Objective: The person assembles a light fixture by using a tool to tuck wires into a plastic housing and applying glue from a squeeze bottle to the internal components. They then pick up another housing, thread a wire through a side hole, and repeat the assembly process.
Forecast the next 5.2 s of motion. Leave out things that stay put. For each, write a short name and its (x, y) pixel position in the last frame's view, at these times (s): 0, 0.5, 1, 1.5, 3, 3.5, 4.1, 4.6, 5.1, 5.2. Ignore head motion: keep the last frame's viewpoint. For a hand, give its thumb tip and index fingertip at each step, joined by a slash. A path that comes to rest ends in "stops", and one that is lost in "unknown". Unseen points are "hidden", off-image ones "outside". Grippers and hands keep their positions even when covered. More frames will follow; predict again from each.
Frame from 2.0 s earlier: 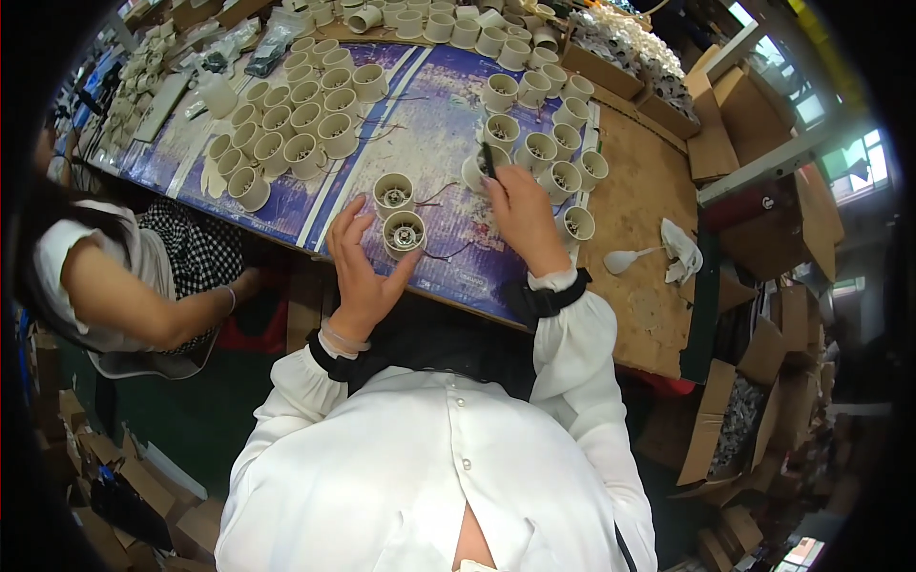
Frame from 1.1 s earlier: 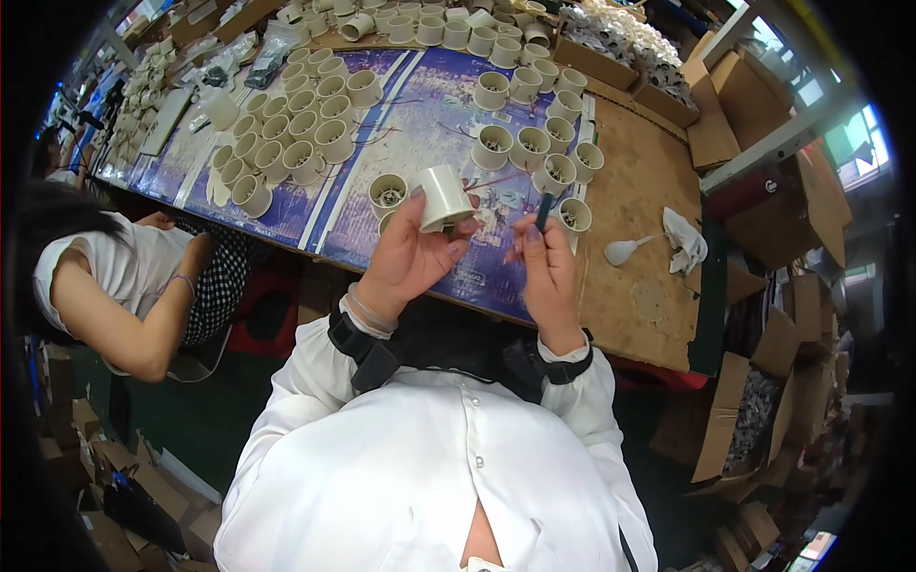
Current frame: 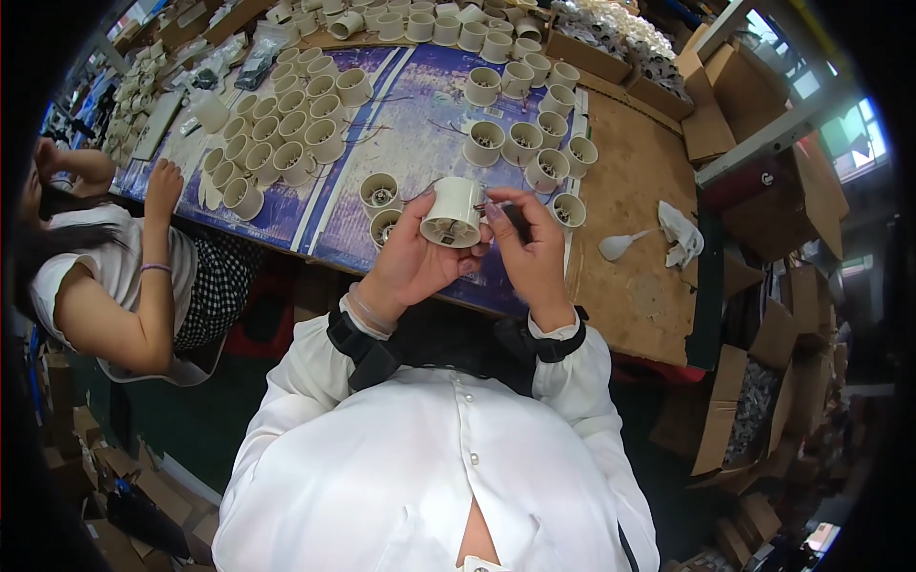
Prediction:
cream plastic housing with wires: (454, 213) (464, 218) (470, 219) (462, 229) (469, 255) (471, 256) (461, 226) (468, 225) (474, 253) (481, 260)
dark green tweezers: (514, 217) (552, 203) (552, 208) (564, 219) (543, 251) (534, 249) (534, 259) (513, 285) (573, 263) (583, 254)
left hand: (429, 190)/(479, 201) (441, 196)/(485, 212) (450, 202)/(485, 205) (455, 241)/(463, 185) (477, 286)/(474, 246) (481, 289)/(478, 233) (480, 244)/(470, 201) (484, 249)/(471, 201) (478, 274)/(473, 229) (480, 278)/(479, 234)
right hand: (490, 213)/(492, 195) (512, 194)/(519, 186) (516, 202)/(524, 195) (520, 219)/(525, 206) (498, 261)/(503, 244) (497, 256)/(499, 251) (495, 254)/(497, 250) (491, 275)/(491, 269) (548, 274)/(547, 261) (560, 265)/(554, 255)

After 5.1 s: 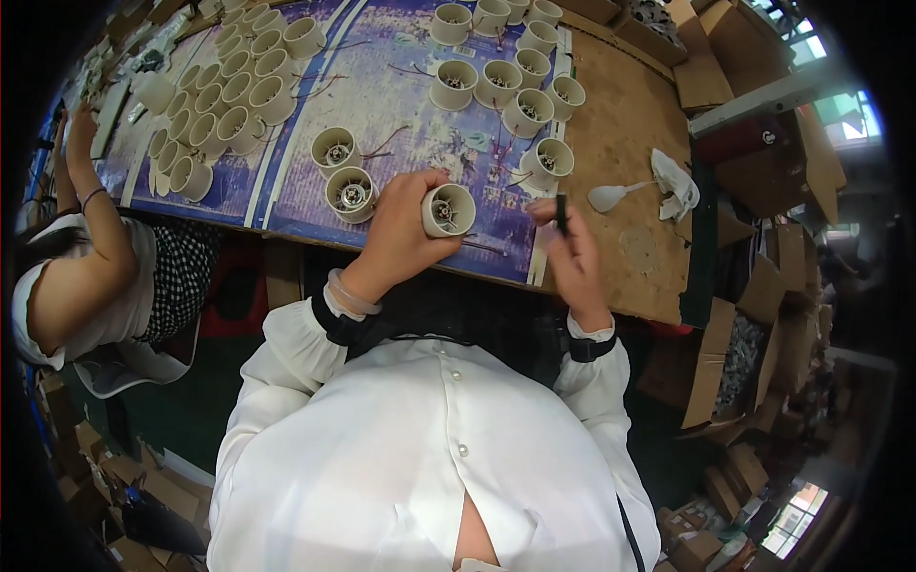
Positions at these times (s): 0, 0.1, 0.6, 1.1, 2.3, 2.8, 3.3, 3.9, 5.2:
dark green tweezers: (563, 219) (574, 209) (532, 218) (505, 205) (516, 209) (510, 210) (512, 216) (505, 220) (503, 222)
right hand: (533, 232)/(532, 216) (548, 221)/(540, 210) (524, 219)/(523, 205) (481, 214)/(487, 204) (489, 213)/(495, 207) (483, 211)/(490, 206) (484, 217)/(490, 214) (478, 220)/(485, 216) (476, 223)/(486, 222)

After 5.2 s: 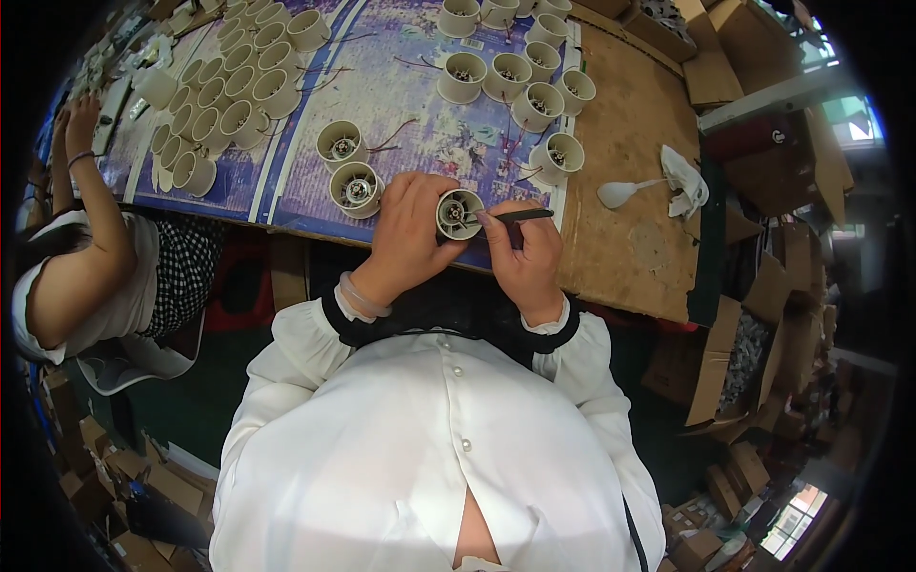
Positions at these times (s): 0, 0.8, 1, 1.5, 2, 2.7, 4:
cream plastic housing with wires: (459, 214) (461, 211) (456, 209) (444, 200) (444, 206) (443, 216) (438, 171)
dark green tweezers: (512, 217) (558, 218) (567, 206) (535, 206) (536, 214) stops
white glue squeeze bottle: (617, 193) (617, 193) (617, 193) (617, 193) (616, 196) (608, 212) (659, 267)
left hand: (458, 233)/(455, 189) (463, 231)/(463, 181) (463, 227)/(461, 177) (462, 217)/(442, 169) unknown
right hand: (486, 218)/(496, 217) (531, 213)/(535, 210) (547, 214)/(552, 209) (559, 227)/(567, 216) (598, 210)/(625, 194) (591, 218)/(600, 203) (651, 273)/(650, 243)

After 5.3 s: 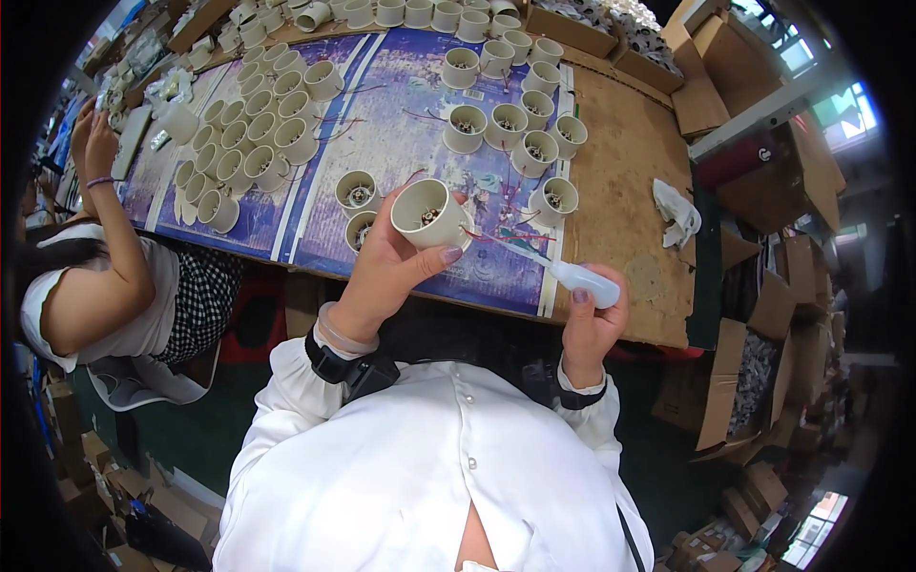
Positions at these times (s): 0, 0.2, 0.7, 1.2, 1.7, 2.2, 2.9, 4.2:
cream plastic housing with wires: (429, 216) (432, 219) (457, 243) (460, 246) (461, 250) stops
white glue squeeze bottle: (582, 283) (582, 289) (587, 299) (583, 314) (573, 328) (573, 330) hidden (572, 333)
left hand: (453, 253)/(435, 183) (456, 258)/(436, 189) (473, 277)/(455, 209) (474, 282)/(455, 217) stops
right hand: (575, 287)/(586, 270) (569, 292)/(587, 275) (574, 309)/(597, 285) (562, 327)/(599, 299) (551, 339)/(591, 317) (552, 340)/(592, 317) unknown

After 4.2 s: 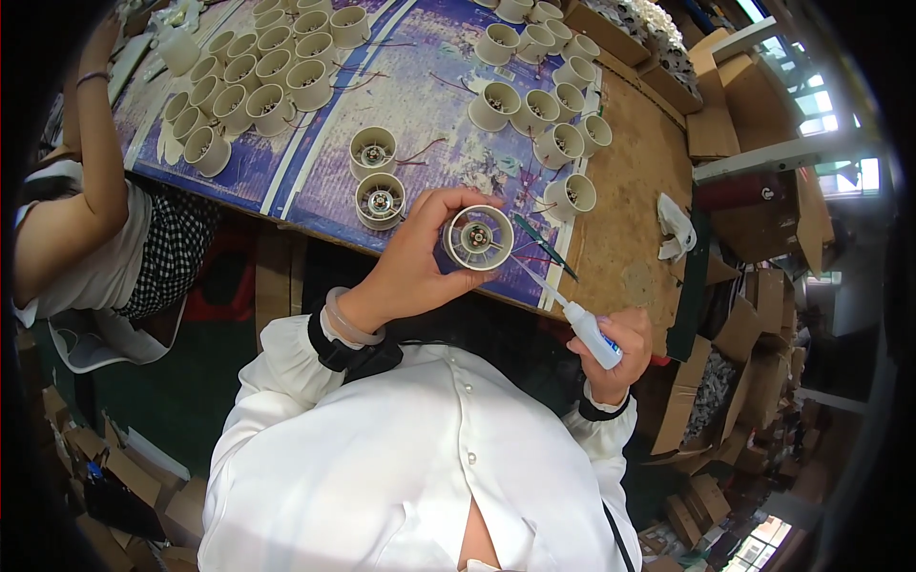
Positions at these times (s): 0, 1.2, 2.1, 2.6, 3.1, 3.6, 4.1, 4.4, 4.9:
cream plastic housing with wires: (479, 237) (315, 142) (370, 97) stops
cream plastic housing with wires: (372, 152) (372, 152) (375, 150) (346, 133) (394, 175) (396, 179) (415, 193) (432, 205) (441, 217)
white glue squeeze bottle: (593, 335) (620, 284) (598, 278) (590, 262) (573, 251) (563, 262) (567, 270) (573, 276) (572, 301)
left hand: (487, 273)/(484, 203) (367, 179)/(325, 108) (366, 163)/(367, 111) (362, 163)/(356, 93) (406, 206)/(399, 126) (411, 211)/(404, 131) (433, 237)/(420, 147) (443, 245)/(433, 160) (438, 254)/(436, 177)
right hand: (559, 338)/(602, 324) (633, 293)/(613, 286) (610, 284)/(591, 280) (604, 266)/(582, 262) (576, 256)/(571, 238) (556, 267)/(563, 247) (556, 279)/(568, 256) (561, 284)/(574, 263) (537, 310)/(578, 287)

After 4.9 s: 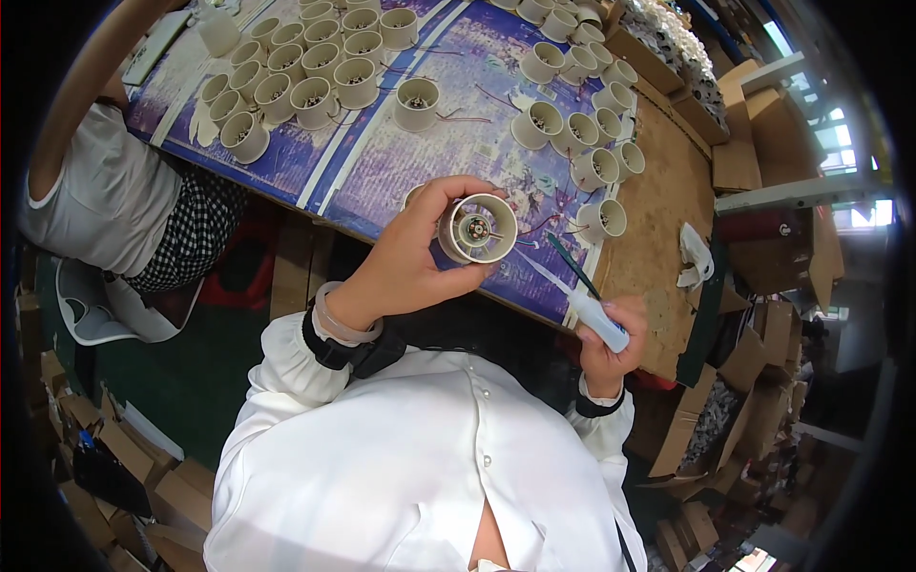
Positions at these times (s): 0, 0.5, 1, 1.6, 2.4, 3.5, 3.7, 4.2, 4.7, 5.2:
cream plastic housing with wires: (479, 229) (482, 235) (482, 238) (482, 243) (482, 247) (483, 249) (480, 248) (473, 243) (449, 231) (353, 146)
white glue squeeze bottle: (598, 320) (600, 333) (599, 339) (600, 341) (601, 344) (596, 344) (593, 345) (620, 329) (626, 304) (611, 299)
left hand: (477, 265)/(482, 190) (485, 274)/(490, 199) (483, 276)/(493, 200) (481, 280)/(498, 206) (481, 285)/(496, 213) (484, 288)/(494, 215) unknown
right hand: (564, 327)/(605, 308) (563, 337)/(609, 320) (567, 342)/(609, 325) (565, 346)/(610, 329) (566, 348)/(611, 332) (562, 349)/(606, 332) (562, 347)/(604, 333) (588, 337)/(623, 316) (633, 314)/(626, 292) (619, 305)/(607, 286)

